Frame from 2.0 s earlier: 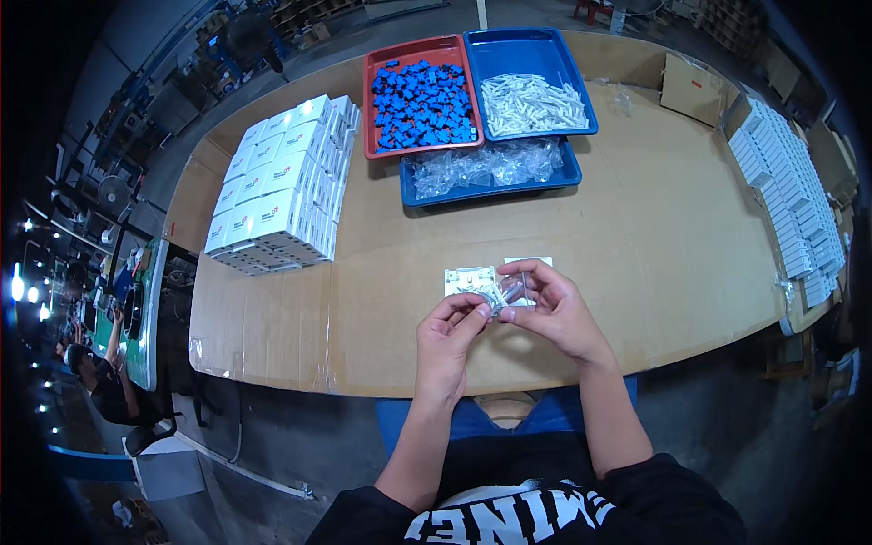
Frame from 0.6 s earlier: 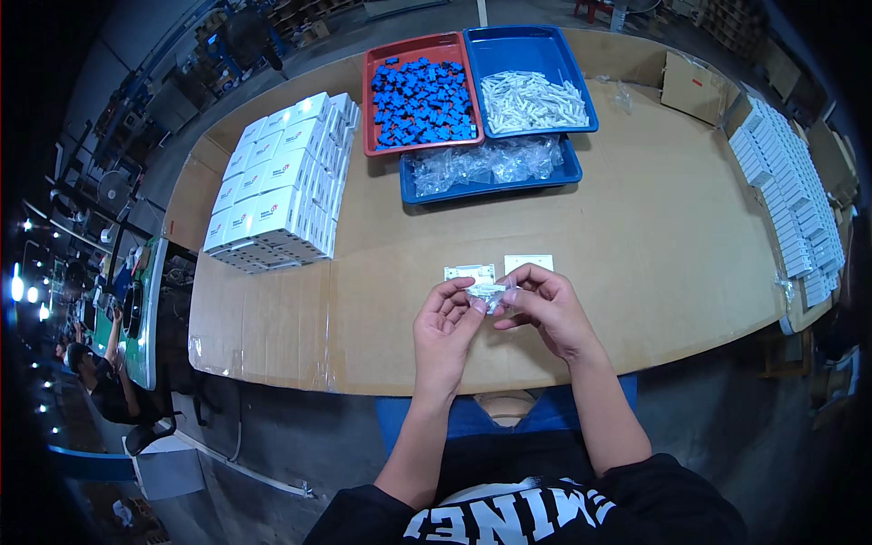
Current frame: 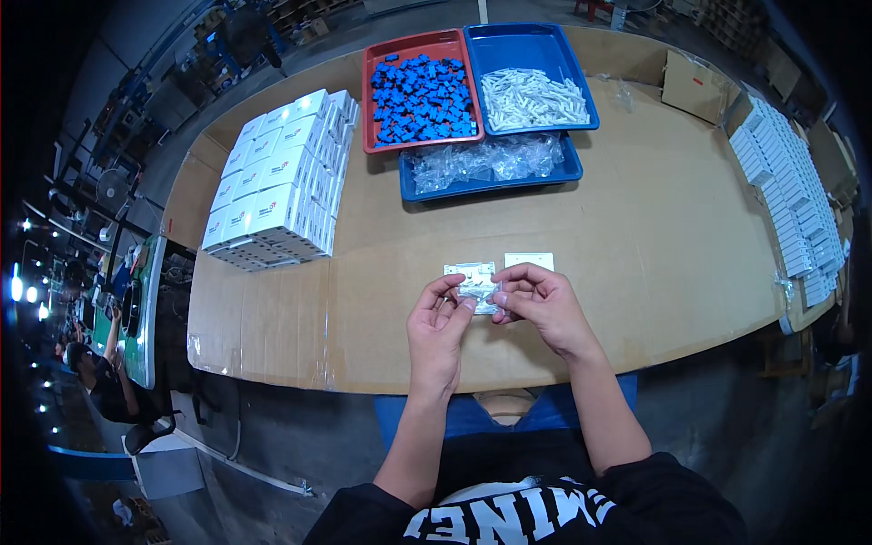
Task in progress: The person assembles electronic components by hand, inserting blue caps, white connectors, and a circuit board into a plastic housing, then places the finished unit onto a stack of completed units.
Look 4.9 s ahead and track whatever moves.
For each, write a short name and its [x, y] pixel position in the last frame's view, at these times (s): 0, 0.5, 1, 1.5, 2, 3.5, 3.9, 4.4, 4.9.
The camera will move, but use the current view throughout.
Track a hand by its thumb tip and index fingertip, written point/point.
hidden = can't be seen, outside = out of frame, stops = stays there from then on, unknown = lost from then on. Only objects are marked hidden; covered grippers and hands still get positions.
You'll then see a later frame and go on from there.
small blue connector: hidden hidden hidden hidden hidden hidden hidden [398, 31] [512, 156]
left hand: [472, 303]/[461, 277] [468, 300]/[473, 294] [464, 287]/[464, 281] [457, 298]/[459, 288] [467, 323]/[470, 303] [475, 323]/[459, 277] [476, 322]/[461, 279] [474, 322]/[458, 278] [473, 323]/[450, 269]
right hand: [502, 294]/[496, 285] [510, 297]/[497, 289] [494, 283]/[488, 274] [486, 295]/[490, 287] [497, 307]/[496, 301] [412, 61]/[408, 56] [402, 58]/[397, 54] [408, 30]/[397, 17] [533, 150]/[514, 136]

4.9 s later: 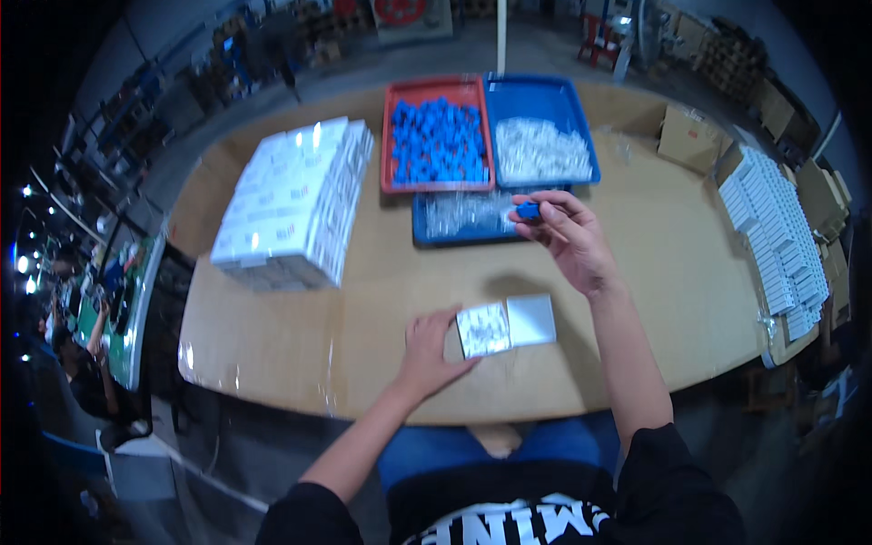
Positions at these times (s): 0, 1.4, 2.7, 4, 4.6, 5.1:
small clear plastic bag of parts: [482, 332] hidden [474, 342] [459, 373] [494, 390] [500, 393]
white plastic housing base: [482, 330] [477, 339] [478, 338] [461, 370] [498, 388] [504, 392]
white plastic housing lid: [531, 320] [531, 320] [529, 320] [536, 321] [538, 334] [503, 365]
small blue connector: [527, 211] [468, 326] [474, 316] [486, 378] [522, 399] [527, 403]
left hand: [475, 360]/[457, 309] [481, 366]/[458, 316] [478, 372]/[459, 322] [428, 355]/[470, 339] [465, 367]/[515, 362] [469, 372]/[512, 364]
right hand: [547, 207]/[531, 193] [475, 336]/[472, 322] [542, 346]/[536, 314] [533, 344]/[534, 307] [570, 308]/[525, 304] [514, 371]/[491, 355]

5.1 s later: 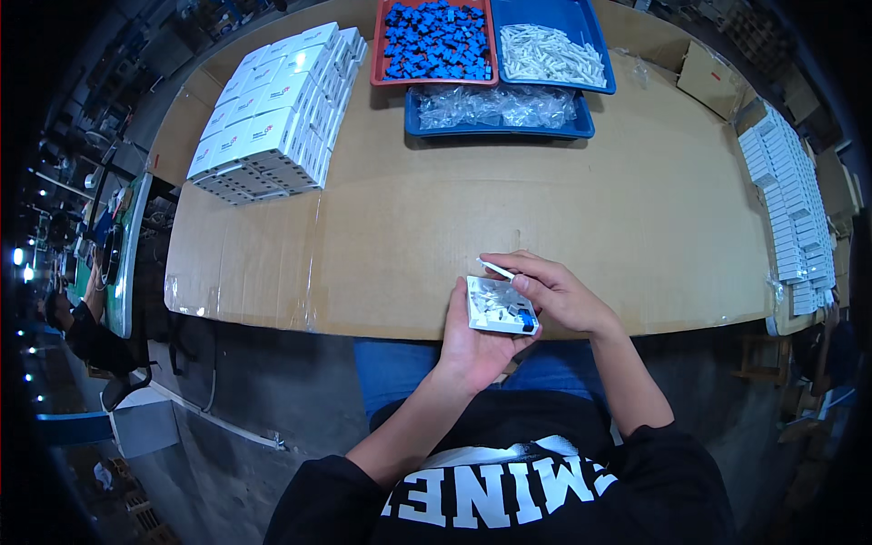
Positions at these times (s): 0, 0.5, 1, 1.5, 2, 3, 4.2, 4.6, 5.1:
white plastic housing base: [500, 305] [501, 308] [504, 308] [506, 302] [505, 305] [496, 332] [502, 274] [513, 266] [528, 293]
white plastic housing lid: [500, 271] [497, 285] [490, 279] [496, 276] [491, 278] [511, 325] [510, 294] [515, 281] [532, 305]
left hand: [461, 280]/[511, 274] [464, 277]/[512, 270] [477, 273]/[515, 274] [471, 273]/[515, 266] [475, 269]/[514, 266] [467, 281]/[524, 276] [504, 298]/[507, 269] [502, 295]/[467, 233] [519, 317]/[519, 277]
right hand: [513, 278]/[487, 260] [502, 298]/[481, 274] [492, 285]/[480, 277] [502, 279]/[486, 269] [498, 278]/[483, 274] [510, 373]/[496, 299] [522, 305]/[522, 271] [526, 295]/[542, 257] [539, 315]/[541, 282]

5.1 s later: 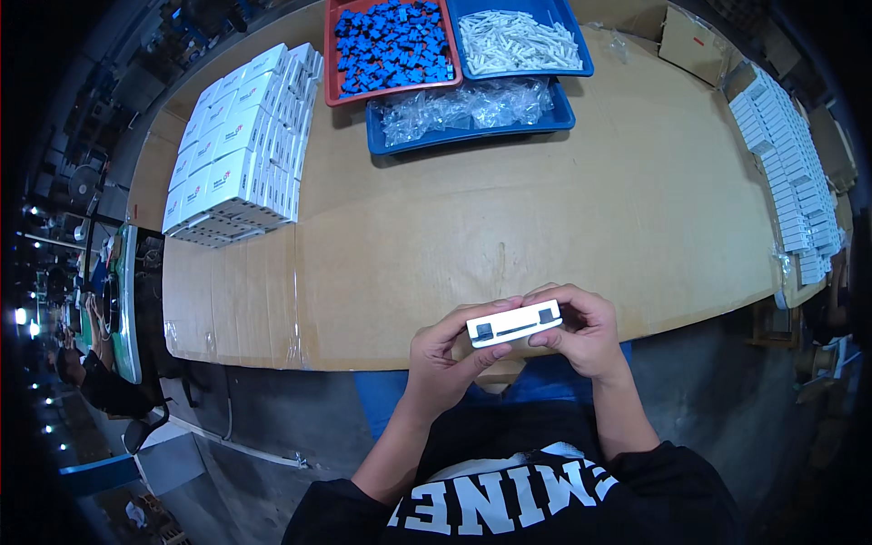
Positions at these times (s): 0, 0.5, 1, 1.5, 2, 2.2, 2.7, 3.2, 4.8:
white plastic housing base: [514, 320] [513, 328] [513, 321] [515, 321] [507, 324] [505, 325] [525, 339] [642, 257] [756, 156]
white plastic housing lid: [518, 335] [515, 343] [515, 333] [515, 332] [520, 334] [516, 331] [510, 333] [635, 254] [754, 154]
left hand: [506, 348]/[502, 305] [503, 356]/[504, 319] [514, 344]/[509, 305] [505, 345]/[499, 319] [468, 314]/[530, 322] [480, 326]/[522, 318] [520, 354]/[511, 319] unknown
right hand: [527, 342]/[527, 306] [525, 351]/[524, 314] [523, 346]/[526, 313] [521, 342]/[522, 313] [534, 326]/[530, 294] [529, 312]/[529, 274] [487, 386]/[541, 275] [630, 262]/[655, 228] [746, 144]/[765, 160]

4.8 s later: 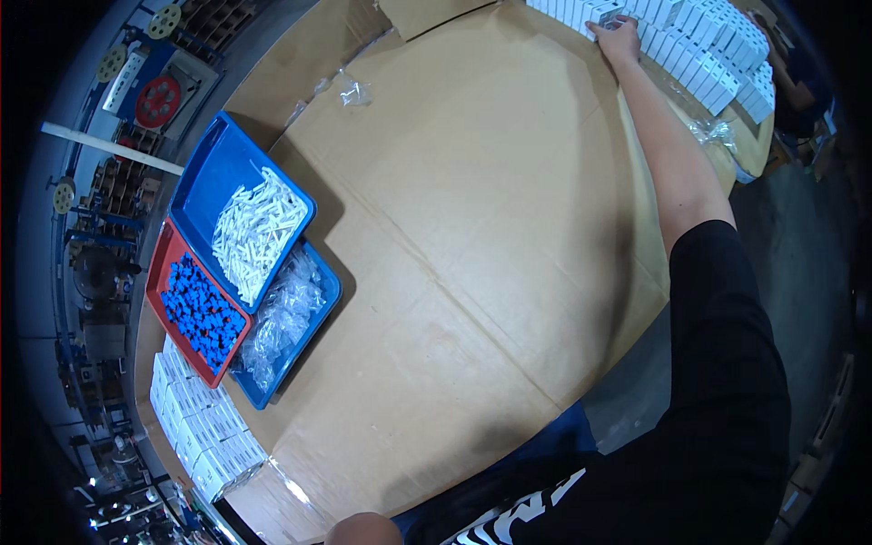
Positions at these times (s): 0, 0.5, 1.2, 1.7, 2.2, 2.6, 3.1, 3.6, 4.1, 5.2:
white plastic housing with logo: hidden hidden hidden [177, 326] [177, 326] [177, 326] [186, 327] [179, 333] [130, 359] [396, 480]
right hand: [589, 21]/[624, 17] [590, 30]/[611, 22] [636, 262]/[636, 245] [640, 333]/[635, 323] [312, 321]/[307, 314] [166, 348]/[162, 343] [174, 342]/[175, 324] [180, 339]/[179, 321] [131, 362]/[123, 349] [389, 527]/[349, 503]

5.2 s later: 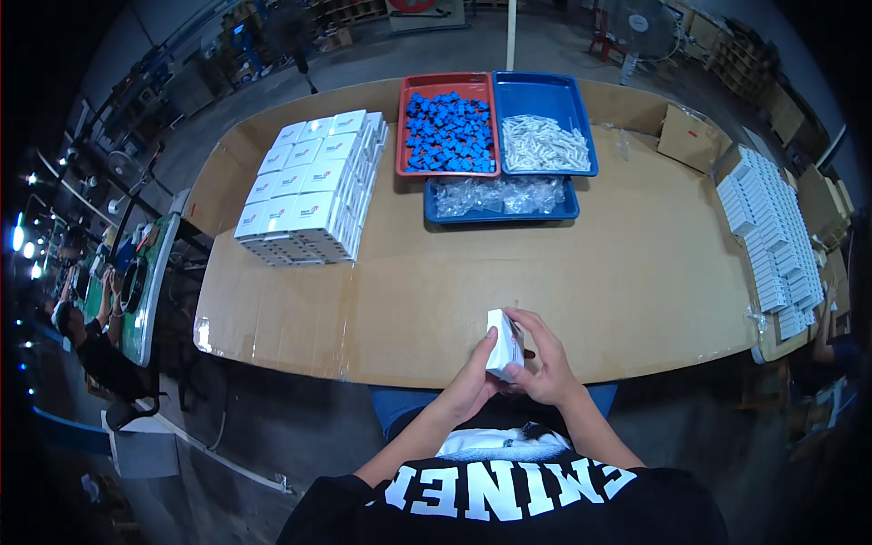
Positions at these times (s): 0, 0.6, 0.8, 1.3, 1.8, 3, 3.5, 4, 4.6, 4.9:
white plastic housing with logo: [504, 345] [493, 352] [491, 352] [496, 342] [473, 334] [462, 328] [466, 329] [463, 336] [471, 319] [470, 321]
left hand: [490, 330]/[519, 338] [478, 337]/[504, 339] [477, 338]/[503, 338] [483, 328]/[505, 331] [466, 324]/[466, 310] [461, 325]/[447, 294] [480, 338]/[450, 292] [458, 346]/[452, 303] [482, 339]/[450, 290] [450, 313]/[468, 293]
right hand: [506, 361]/[509, 313] [490, 380]/[488, 328] [491, 381]/[488, 328] [503, 367]/[497, 318] [489, 348]/[487, 311] [477, 342]/[471, 313] [469, 333]/[466, 311] [466, 346]/[463, 314] [489, 322]/[473, 311] [472, 351]/[483, 297]

